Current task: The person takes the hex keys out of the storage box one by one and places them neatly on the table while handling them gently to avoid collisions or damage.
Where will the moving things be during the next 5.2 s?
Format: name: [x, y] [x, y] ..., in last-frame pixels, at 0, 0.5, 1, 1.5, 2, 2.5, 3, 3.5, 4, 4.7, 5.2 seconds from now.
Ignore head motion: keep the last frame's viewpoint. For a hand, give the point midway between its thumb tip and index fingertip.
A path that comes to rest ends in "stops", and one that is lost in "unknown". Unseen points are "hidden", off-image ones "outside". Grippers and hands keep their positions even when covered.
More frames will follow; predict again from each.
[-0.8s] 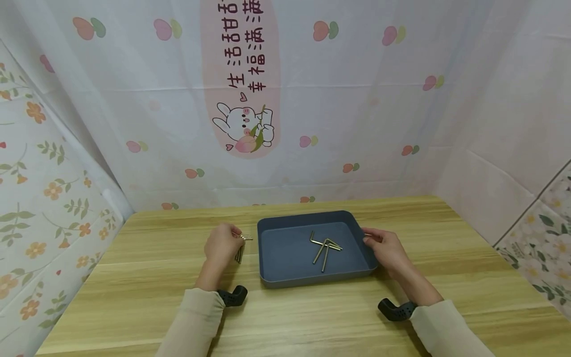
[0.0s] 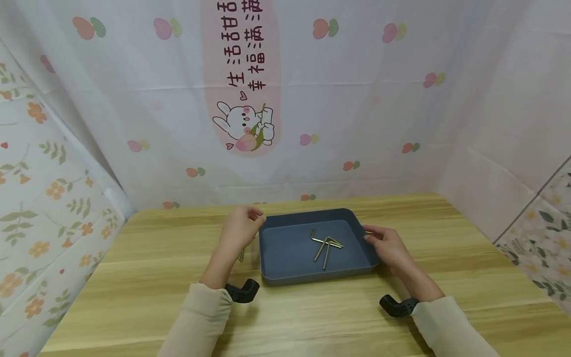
brass hex key: [323, 246] [323, 246] [323, 246] [323, 246] [323, 247] [321, 238] [303, 228] [276, 223] [256, 224] [242, 232] [236, 239]
left hand: [268, 217] [308, 219] [325, 231] [330, 238] [331, 241] [330, 232] [313, 220] [283, 212] [263, 212] [247, 221] [241, 229]

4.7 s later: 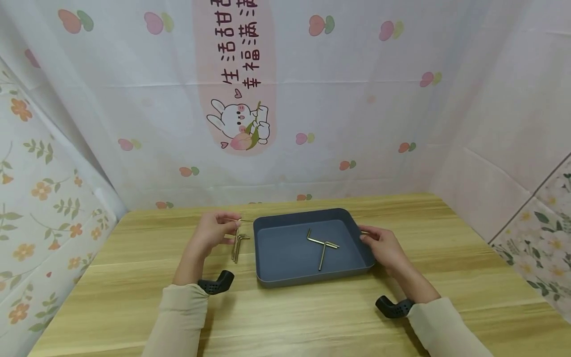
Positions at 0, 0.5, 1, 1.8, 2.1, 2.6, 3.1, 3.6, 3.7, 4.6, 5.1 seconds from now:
brass hex key: [236, 233] [231, 240] [232, 244] stops
left hand: [242, 221] [236, 230] [236, 234] [236, 237] [237, 233] [261, 227] [297, 248] [317, 248] [318, 247] [327, 249] [330, 243]

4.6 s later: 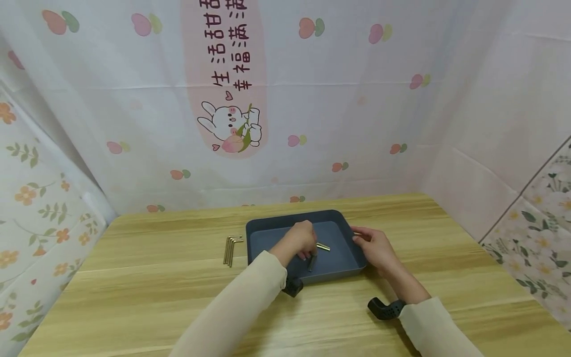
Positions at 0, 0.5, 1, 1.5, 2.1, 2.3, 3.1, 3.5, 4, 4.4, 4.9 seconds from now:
brass hex key: [313, 256] [316, 246] [318, 240] [304, 236] [275, 224] [265, 222] [227, 234] [224, 241] [223, 244] stops
left hand: [320, 250] [323, 245] [327, 237] [314, 229] [282, 216] [271, 214] [231, 225] [227, 233] [227, 237] stops

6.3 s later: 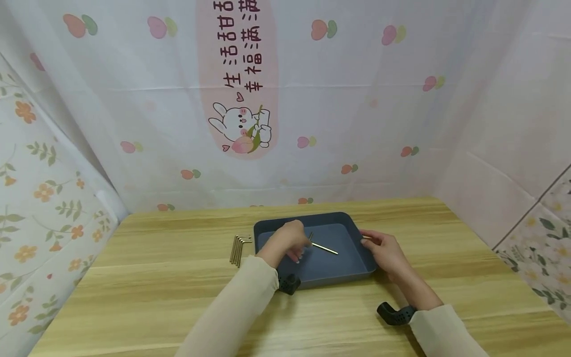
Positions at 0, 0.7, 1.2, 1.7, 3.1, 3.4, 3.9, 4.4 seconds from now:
brass hex key: [320, 246] [327, 245] [326, 243] [325, 240] [286, 233] [268, 234] [241, 230] [230, 237]
left hand: [312, 246] [326, 238] [334, 234] [329, 235] [295, 230] [275, 228] [249, 224] [237, 231]

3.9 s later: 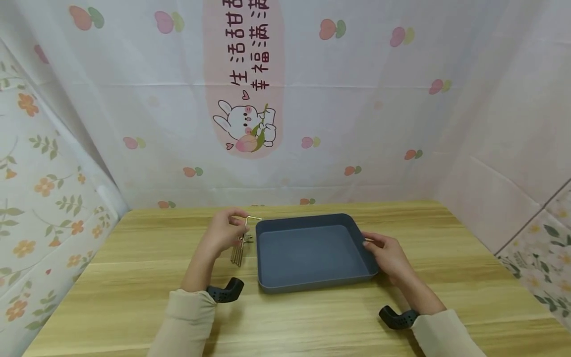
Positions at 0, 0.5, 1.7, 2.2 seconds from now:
brass hex key: [244, 230] [232, 237] [231, 246] [231, 246]
left hand: [251, 223] [239, 230] [237, 237] [237, 237]

